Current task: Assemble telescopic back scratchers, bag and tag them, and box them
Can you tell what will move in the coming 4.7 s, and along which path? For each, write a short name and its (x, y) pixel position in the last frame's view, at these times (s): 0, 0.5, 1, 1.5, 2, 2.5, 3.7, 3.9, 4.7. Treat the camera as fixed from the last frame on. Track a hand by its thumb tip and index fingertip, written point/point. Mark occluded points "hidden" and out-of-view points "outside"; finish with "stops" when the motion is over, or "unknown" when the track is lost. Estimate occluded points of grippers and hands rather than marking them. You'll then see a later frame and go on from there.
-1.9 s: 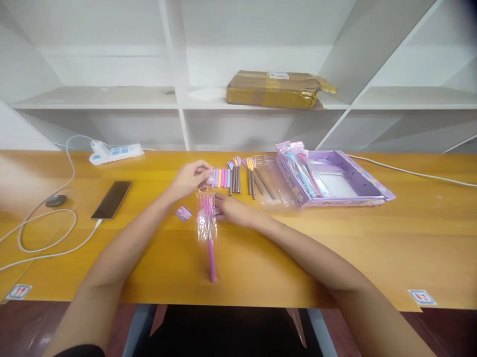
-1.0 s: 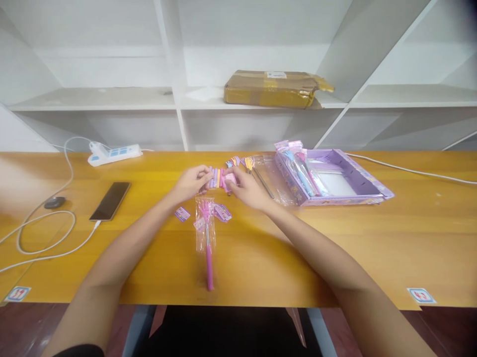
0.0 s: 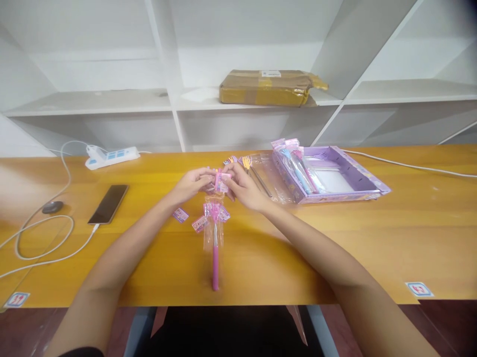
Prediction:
pink back scratcher in clear bag: (215, 241) (215, 241) (216, 239) (217, 240) (217, 241) (216, 241) (216, 237) (215, 237) (220, 231)
pink paper tag: (223, 182) (225, 173) (221, 176) (218, 179) (215, 184) (214, 184) (212, 184) (214, 182) (217, 183)
left hand: (218, 179)/(219, 177) (217, 178)/(219, 178) (216, 178)/(218, 178) (217, 177)/(220, 179) (216, 178)/(219, 178) (214, 176)/(217, 177) (219, 190)/(217, 187) (219, 190)/(219, 184) (216, 187)/(219, 183)
right hand: (219, 176)/(223, 176) (223, 175)/(226, 167) (226, 174)/(217, 168) (224, 179)/(221, 175) (222, 183)/(215, 181) (223, 185)/(214, 183) (223, 187)/(223, 190) (224, 188)/(223, 190) (225, 186)/(225, 182)

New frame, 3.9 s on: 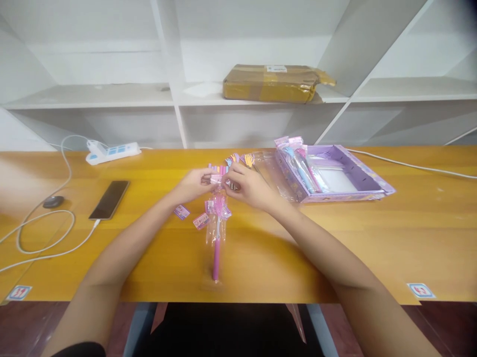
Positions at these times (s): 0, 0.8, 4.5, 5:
pink back scratcher in clear bag: (217, 234) (222, 229) (307, 172) (308, 172)
pink paper tag: (216, 179) (221, 180) (294, 139) (294, 140)
right hand: (226, 185)/(226, 187) (228, 183)/(228, 180) (304, 159)/(308, 159) unknown

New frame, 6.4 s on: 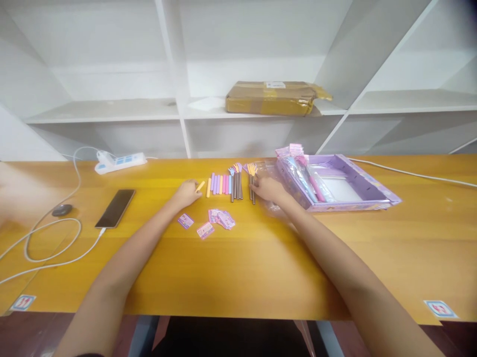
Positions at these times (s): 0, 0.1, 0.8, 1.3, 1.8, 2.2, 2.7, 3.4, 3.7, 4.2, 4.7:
yellow handle grip: (200, 186) (200, 185) (204, 182) (206, 177) (216, 177) (216, 178) (214, 178) (212, 176) (206, 172) (202, 169) (205, 173)
telescopic metal rod with yellow claw: (253, 187) (253, 187) (255, 187) (272, 166) (282, 157) (280, 160) (276, 162) (276, 160) (269, 156) (262, 160) (257, 168)
left hand: (197, 192)/(199, 188) (197, 190)/(198, 190) (201, 186)/(200, 188) (201, 183)/(204, 183) (209, 183)/(214, 180) (208, 183)/(215, 180) (208, 182)/(213, 181) (208, 178)/(210, 181) (202, 173)/(205, 176) (198, 170)/(201, 172) (202, 175)/(205, 173)
right hand: (251, 185)/(256, 184) (252, 184)/(256, 185) (251, 187)/(257, 189) (268, 164)/(273, 170) (280, 143)/(270, 157) (276, 146)/(265, 163) (275, 146)/(258, 163) (291, 135)/(265, 148) (290, 137)/(289, 147) (285, 140)/(290, 146) (273, 151)/(274, 160)

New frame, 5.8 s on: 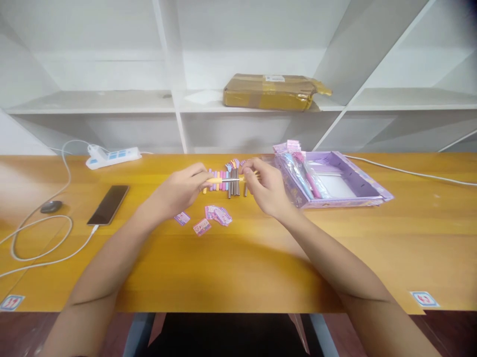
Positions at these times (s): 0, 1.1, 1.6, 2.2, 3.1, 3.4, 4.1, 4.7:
yellow handle grip: (212, 181) (206, 168) (206, 170) (174, 151) (146, 145) (147, 144) (168, 154) (184, 162)
telescopic metal rod with yellow claw: (238, 179) (233, 166) (235, 167) (239, 146) (253, 137) (255, 134) (243, 138) (227, 154)
left hand: (209, 182)/(213, 184) (210, 170)/(207, 175) (211, 171)/(215, 169) (172, 152)/(185, 149) (150, 146)/(151, 150) (152, 145)/(151, 151) unknown
right hand: (244, 168)/(244, 177) (243, 167)/(236, 171) (245, 167)/(239, 170) (278, 143)/(276, 147) (340, 138)/(339, 133) (347, 133)/(348, 128) (310, 133)/(306, 131) (256, 150)/(250, 156)

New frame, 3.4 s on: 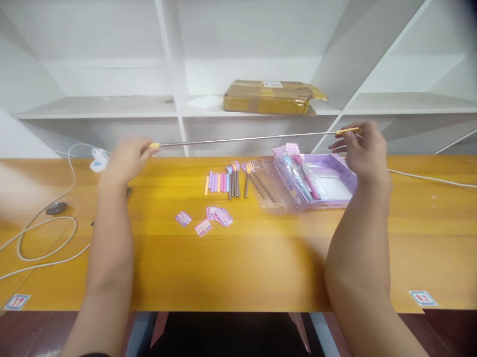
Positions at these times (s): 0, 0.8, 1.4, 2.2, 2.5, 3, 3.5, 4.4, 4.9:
yellow handle grip: (151, 147) (171, 156) (186, 164) (203, 173) (202, 171) (201, 171) (158, 151) (147, 151) (141, 153)
telescopic metal rod with yellow claw: (255, 138) (243, 141) (228, 157) (224, 171) (224, 169) (223, 169) (225, 146) (239, 145) (247, 144)
right hand: (344, 137)/(344, 131) (308, 137)/(304, 135) (256, 153)/(250, 158) (227, 171)/(230, 179) (229, 168)/(232, 177) (230, 168)/(232, 176) (274, 146)/(270, 151) (323, 141)/(317, 143) (345, 141)/(339, 140)

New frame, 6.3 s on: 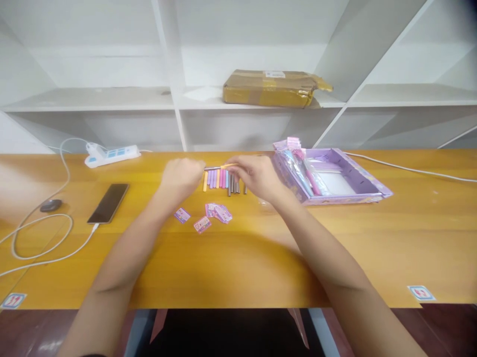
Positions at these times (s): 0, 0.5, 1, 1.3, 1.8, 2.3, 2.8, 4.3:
yellow handle grip: (198, 170) (202, 171) (203, 172) (201, 171) (162, 151) (133, 150) (142, 149) (172, 155)
telescopic metal rod with yellow claw: (221, 167) (225, 167) (223, 170) (222, 171) (226, 148) (238, 143) (241, 140) (231, 148)
left hand: (192, 170)/(193, 175) (210, 174)/(200, 176) (205, 174)/(201, 178) (197, 171)/(198, 176) (160, 153)/(163, 160) (132, 149)/(131, 158) (140, 152)/(142, 158) (166, 159)/(169, 166)
right hand: (229, 165)/(225, 170) (230, 167)/(228, 173) (226, 169)/(229, 179) (226, 170)/(227, 179) (274, 145)/(268, 150) (334, 137)/(327, 138) (327, 138)/(320, 138) (275, 134)/(262, 142)

